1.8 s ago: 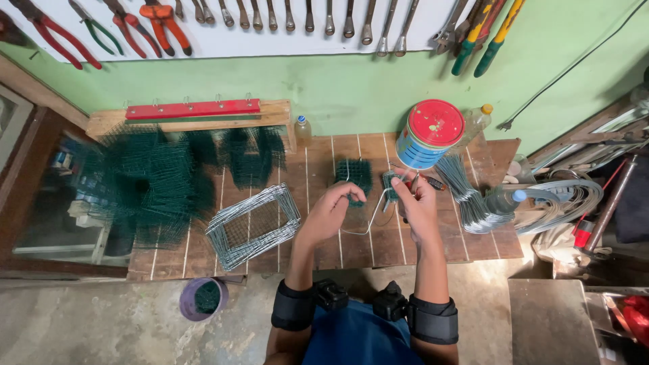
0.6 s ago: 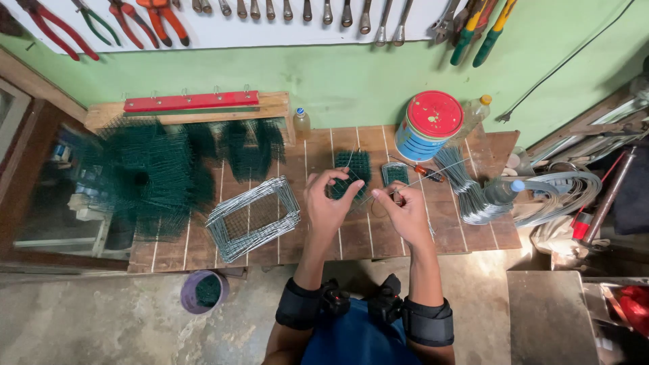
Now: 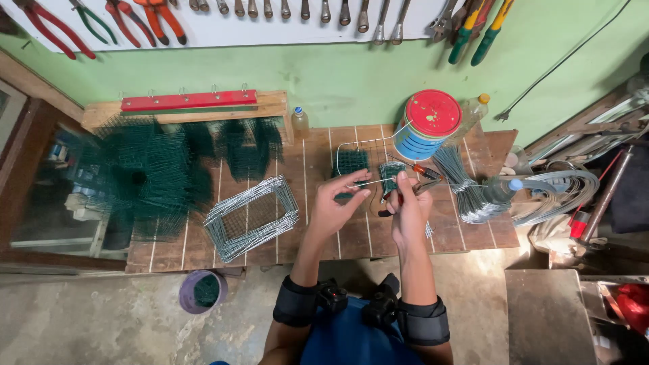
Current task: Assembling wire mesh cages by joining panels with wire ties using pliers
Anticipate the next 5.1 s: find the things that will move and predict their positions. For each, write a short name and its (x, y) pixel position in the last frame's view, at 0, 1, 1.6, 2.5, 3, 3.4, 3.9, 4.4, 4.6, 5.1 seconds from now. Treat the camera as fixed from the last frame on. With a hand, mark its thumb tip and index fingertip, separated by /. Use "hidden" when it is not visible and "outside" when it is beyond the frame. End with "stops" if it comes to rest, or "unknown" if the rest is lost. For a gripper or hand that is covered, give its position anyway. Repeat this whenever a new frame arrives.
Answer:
left hand: (367, 194)/(366, 169) (361, 189)/(362, 170) (358, 184)/(363, 172) (363, 186)/(364, 169) (367, 193)/(365, 169) (361, 186)/(359, 172) (357, 186)/(355, 171) (356, 184)/(355, 171) (366, 190)/(365, 168) (372, 190)/(374, 171)

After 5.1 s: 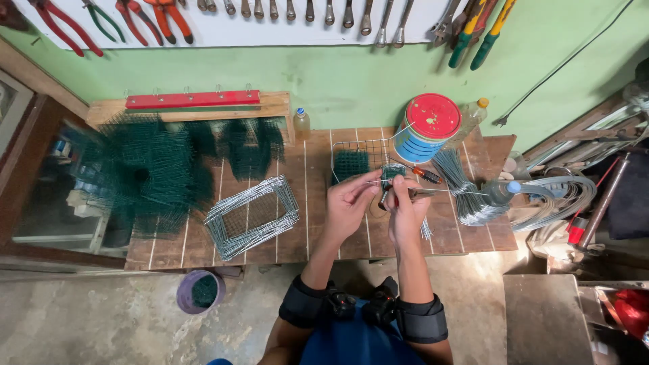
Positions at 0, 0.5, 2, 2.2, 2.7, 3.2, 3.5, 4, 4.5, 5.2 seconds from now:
bent wire frame with mesh panel: (361, 162) (354, 162) (355, 160) (354, 161) (346, 163) (343, 163) (340, 163) (343, 163) (348, 162) (359, 163)
red-handled pliers: (413, 195) (406, 197) (406, 194) (406, 194) (400, 197) (397, 197) (396, 196) (399, 196) (402, 195) (427, 196)
left hand: (375, 189)/(377, 170) (364, 182)/(366, 173) (374, 190)/(371, 162) (373, 190)/(368, 164) (365, 183)/(363, 168) (359, 182)/(359, 170) (359, 180)/(359, 169) (356, 181)/(360, 167) (364, 184)/(360, 163) (351, 180)/(326, 148)
right hand: (400, 178)/(395, 188) (388, 182)/(385, 190) (391, 180)/(388, 189) (390, 180)/(387, 190) (381, 184)/(379, 192) (377, 185)/(374, 191) (376, 184)/(374, 190) (379, 183)/(376, 189) (383, 183)/(380, 191) (416, 180)/(412, 191)

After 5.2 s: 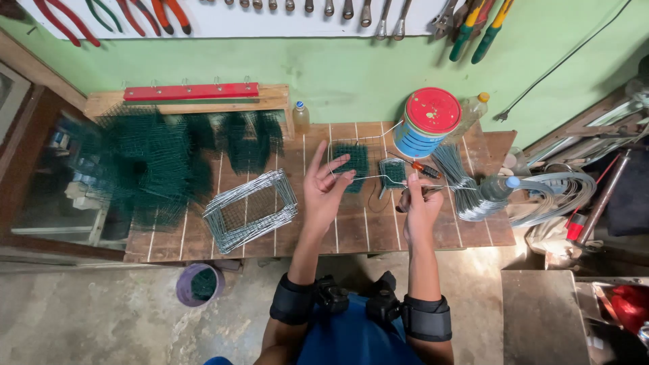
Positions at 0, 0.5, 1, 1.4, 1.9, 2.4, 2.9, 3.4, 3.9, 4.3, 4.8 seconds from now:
bent wire frame with mesh panel: (356, 158) (359, 158) (367, 158) (395, 147) (403, 169) (395, 183) (393, 181) (391, 164) (397, 162) (390, 161) (390, 161)
red-handled pliers: (425, 192) (444, 194) (454, 187) (465, 190) (455, 196) (423, 196) (418, 198) (418, 182) (418, 181) (454, 191) (514, 196)
left hand: (348, 175)/(323, 142) (341, 170)/(326, 146) (342, 149)/(344, 142) (385, 144)/(373, 124) (398, 171)/(394, 150) (392, 199)/(381, 174) (387, 196)/(382, 182) (384, 177)/(382, 168) (392, 177)/(382, 157) (413, 171)/(416, 156) (478, 194)/(482, 190)
right hand: (414, 176)/(409, 187) (437, 177)/(432, 193) (444, 171)/(441, 167) (468, 199)/(452, 169) (444, 198)/(441, 192) (415, 197)/(415, 197) (416, 199)/(411, 188) (413, 188)/(408, 169) (410, 182)/(415, 163) (443, 192)/(440, 184) (502, 200)/(497, 185)

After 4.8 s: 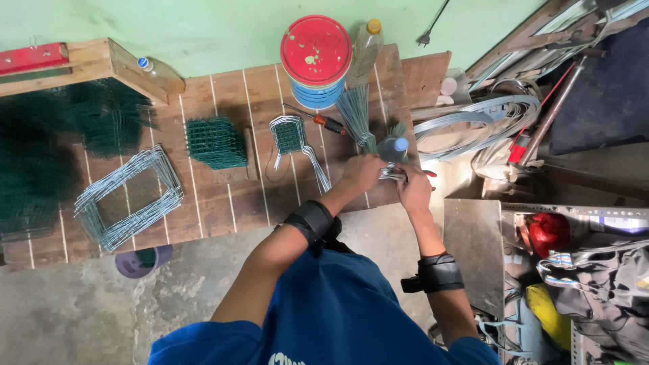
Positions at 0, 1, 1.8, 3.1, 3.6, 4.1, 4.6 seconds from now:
red-handled pliers: (416, 175) (419, 197) (363, 190) (231, 136) (229, 135) (184, 117) (177, 138)
bent wire frame with long tail: hidden (398, 181) (349, 165) (53, 149) (64, 145) (82, 142) (118, 151)
small green mesh panel: hidden hidden hidden (199, 147) (193, 151) (128, 100) (133, 125)
left hand: (380, 173)/(386, 168) (393, 183)/(392, 178) (328, 161)/(331, 152) (50, 161)/(39, 142) (49, 157)/(44, 137) (56, 151)/(52, 123) (73, 154)/(79, 129)
right hand: (404, 180)/(398, 163) (409, 189)/(407, 185) (344, 180)/(339, 178) (211, 155)/(215, 134) (212, 139)/(209, 128) (155, 105)/(162, 123) (148, 127)/(151, 137)

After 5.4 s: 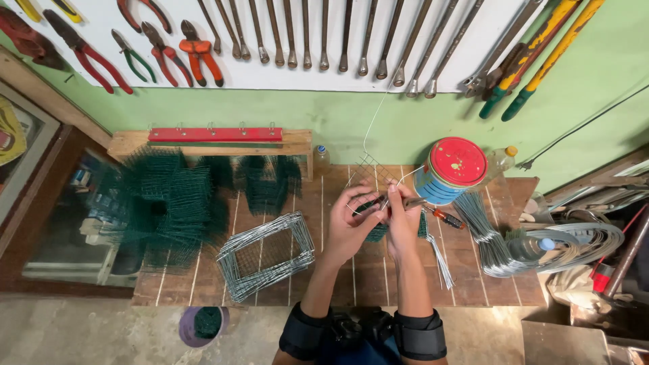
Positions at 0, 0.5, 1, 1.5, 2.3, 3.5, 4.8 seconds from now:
small green mesh panel: (369, 182) (368, 189) (365, 192) (360, 194) (359, 195) (366, 198) (364, 200)
left hand: (380, 215)/(371, 189) (368, 213)/(353, 179) (372, 217)/(362, 188) (367, 220)/(358, 192) (366, 214)/(357, 188) (367, 236)/(364, 193) (360, 235)/(366, 196)
right hand: (395, 188)/(391, 184) (398, 189)/(386, 191) (397, 193)/(391, 183) (400, 198)/(393, 194) (391, 203)/(387, 192) stops

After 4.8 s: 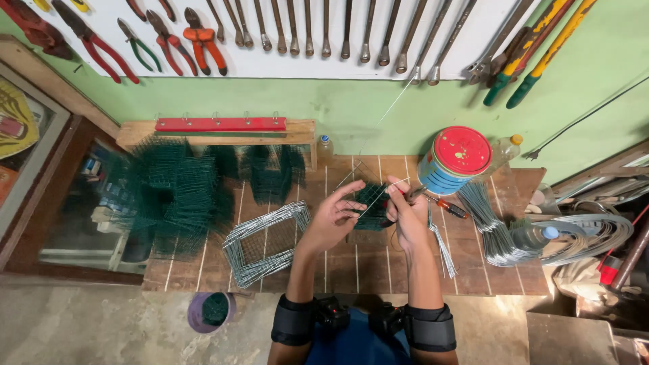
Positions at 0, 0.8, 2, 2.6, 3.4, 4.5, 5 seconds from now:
red-handled pliers: (413, 197) (411, 200) (414, 202) (413, 207) (419, 221) (423, 211) (414, 207)
bent wire frame with long tail: (358, 197) (359, 194) (362, 196) (360, 199) (367, 209) (362, 200) (359, 198)
small green mesh panel: (360, 188) (360, 188) (363, 192) (361, 193) (367, 202) (363, 197) (360, 196)
left hand: (356, 223)/(362, 184) (364, 209)/(362, 182) (370, 214)/(369, 187) (369, 216)/(364, 187) (365, 227)/(367, 194) (373, 222)/(370, 189) (371, 218)/(367, 190)
right hand: (392, 189)/(389, 179) (392, 190)/(385, 183) (395, 192)/(385, 192) (395, 202)/(386, 190) (397, 210)/(393, 209) (401, 201)/(400, 197) (396, 197)/(392, 195)

